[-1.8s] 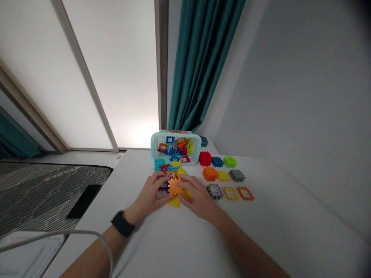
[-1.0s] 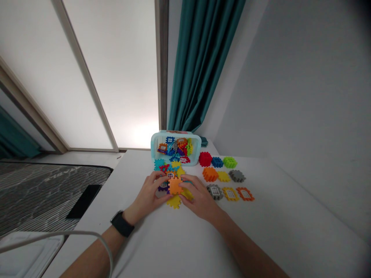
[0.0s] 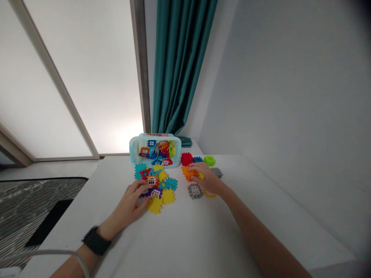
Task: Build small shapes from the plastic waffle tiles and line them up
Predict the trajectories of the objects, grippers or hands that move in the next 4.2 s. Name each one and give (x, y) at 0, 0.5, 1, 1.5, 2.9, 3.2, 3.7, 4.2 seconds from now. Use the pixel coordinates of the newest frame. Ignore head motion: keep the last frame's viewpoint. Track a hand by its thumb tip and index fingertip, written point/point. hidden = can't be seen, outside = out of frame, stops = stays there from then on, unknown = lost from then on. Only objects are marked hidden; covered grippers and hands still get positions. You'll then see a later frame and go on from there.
purple window tile: (144, 193) (144, 193) (144, 193) (144, 193) (143, 193) (140, 195) (139, 198) (145, 194)
left hand: (148, 197)/(153, 187) (149, 197)/(154, 188) (149, 197)/(153, 189) (149, 197)/(153, 189) (138, 200)/(140, 195) (136, 205)/(136, 199) (133, 208)/(138, 198) (139, 203)/(139, 197)
right hand: (192, 177)/(188, 173) (196, 174)/(192, 171) (195, 175)/(192, 171) (195, 175)/(192, 172) (158, 204)/(153, 197) (159, 203)/(153, 196) (159, 203)/(153, 196) (157, 202)/(152, 189)

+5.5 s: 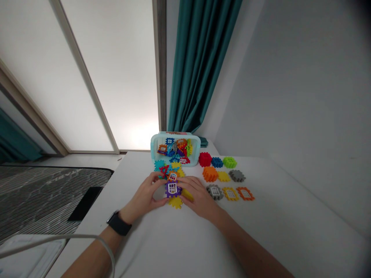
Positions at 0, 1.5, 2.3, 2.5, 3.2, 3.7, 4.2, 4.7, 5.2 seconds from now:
purple window tile: (172, 188) (172, 191) (175, 186) (172, 186) (172, 192) (174, 190) (177, 194) (212, 199) (267, 200)
left hand: (167, 198)/(169, 184) (164, 189)/(168, 188) (167, 189)/(167, 188) (164, 186)/(166, 186) (165, 189)/(168, 187) (170, 198)/(171, 186) (174, 203)/(173, 191) (203, 207)/(204, 192) (247, 246)/(255, 240)
right hand: (180, 195)/(174, 186) (179, 198)/(174, 192) (179, 196)/(176, 191) (180, 194)/(175, 192) (179, 200)/(174, 191) (180, 198)/(175, 190) (183, 202)/(178, 194) (216, 209)/(211, 198) (272, 209)/(264, 201)

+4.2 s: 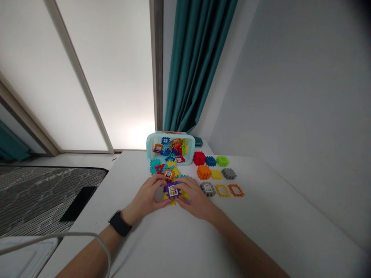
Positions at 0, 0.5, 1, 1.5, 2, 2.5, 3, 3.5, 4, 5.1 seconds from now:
purple window tile: (172, 191) (204, 195) (254, 196) (253, 191) stops
left hand: (169, 200)/(168, 188) (197, 203)/(197, 188) (236, 237)/(243, 232) (239, 233)/(245, 232) (239, 230)/(246, 232) (239, 231)/(245, 231) (236, 220)/(239, 221) (190, 188)/(192, 187) (158, 182)/(164, 178) (162, 185)/(160, 175)
right hand: (177, 199)/(173, 191) (208, 204)/(204, 194) (259, 204)/(253, 197) (259, 198)/(250, 192) (258, 197)/(249, 192) (259, 197)/(249, 191) (256, 199)/(247, 188) (218, 191)/(209, 182) (178, 188)/(168, 182) (175, 189)/(169, 179)

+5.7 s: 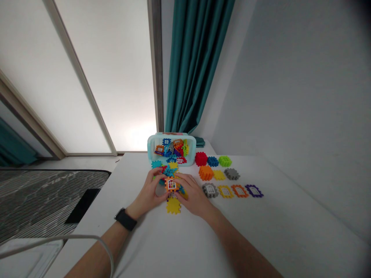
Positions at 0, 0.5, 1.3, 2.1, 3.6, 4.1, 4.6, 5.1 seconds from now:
orange window tile: (172, 185) (173, 184) (173, 184) (175, 188) (172, 183) (175, 187) (189, 190) (236, 187)
left hand: (168, 192)/(168, 179) (168, 192)/(169, 178) (169, 192)/(169, 178) (171, 193)/(173, 187) (169, 193)/(168, 187) (172, 195)/(170, 187) (180, 196)/(182, 187) (214, 206)/(217, 203)
right hand: (176, 193)/(172, 182) (177, 192)/(173, 181) (181, 190)/(178, 179) (181, 190)/(175, 188) (177, 194)/(174, 185) (177, 194)/(175, 187) (193, 198)/(189, 190) (241, 194)/(237, 186)

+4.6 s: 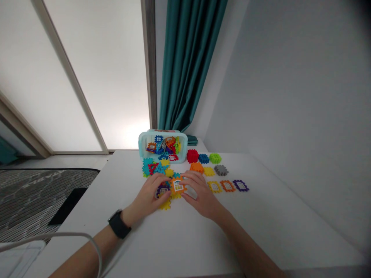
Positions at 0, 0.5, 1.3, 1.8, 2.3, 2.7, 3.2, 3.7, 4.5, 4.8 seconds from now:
orange window tile: (179, 185) (222, 182) (225, 184) (225, 185) (225, 185) (226, 185) stops
left hand: (169, 192)/(171, 183) (202, 200)/(205, 198) (212, 207)/(215, 205) (210, 206)/(213, 205) (211, 206)/(213, 205) (211, 206)/(213, 204) (181, 189)/(183, 186) (153, 185)/(158, 180) (147, 183)/(152, 176) (147, 183)/(150, 174)
right hand: (182, 193)/(178, 185) (228, 189)/(225, 181) (233, 191)/(229, 185) (232, 191)/(230, 185) (233, 192)/(229, 185) (233, 193)/(228, 184) (209, 193)/(203, 188) (171, 196)/(166, 189) (167, 199)/(161, 190) (167, 199)/(161, 190)

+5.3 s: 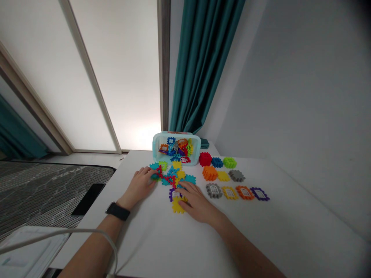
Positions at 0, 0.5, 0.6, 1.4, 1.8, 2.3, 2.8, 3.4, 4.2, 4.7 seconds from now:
solid turquoise waffle tile: (156, 175) (154, 176) (154, 176) (168, 178) (179, 188) (180, 188) (176, 185) (176, 186) (176, 187) (179, 190)
left hand: (153, 181)/(158, 175) (151, 182)/(152, 182) (151, 182)/(151, 181) (164, 184)/(165, 175) (174, 188)/(174, 189) (175, 195)/(176, 182) (172, 193)/(172, 180) (173, 194)/(172, 180) stops
right hand: (180, 201)/(174, 192) (181, 201)/(174, 192) (181, 201)/(174, 192) (181, 197)/(177, 179) (184, 192)/(181, 191) (182, 188)/(181, 183) (184, 193)/(178, 184) (184, 192)/(179, 185) (184, 193)/(179, 184) (185, 189)/(181, 184)

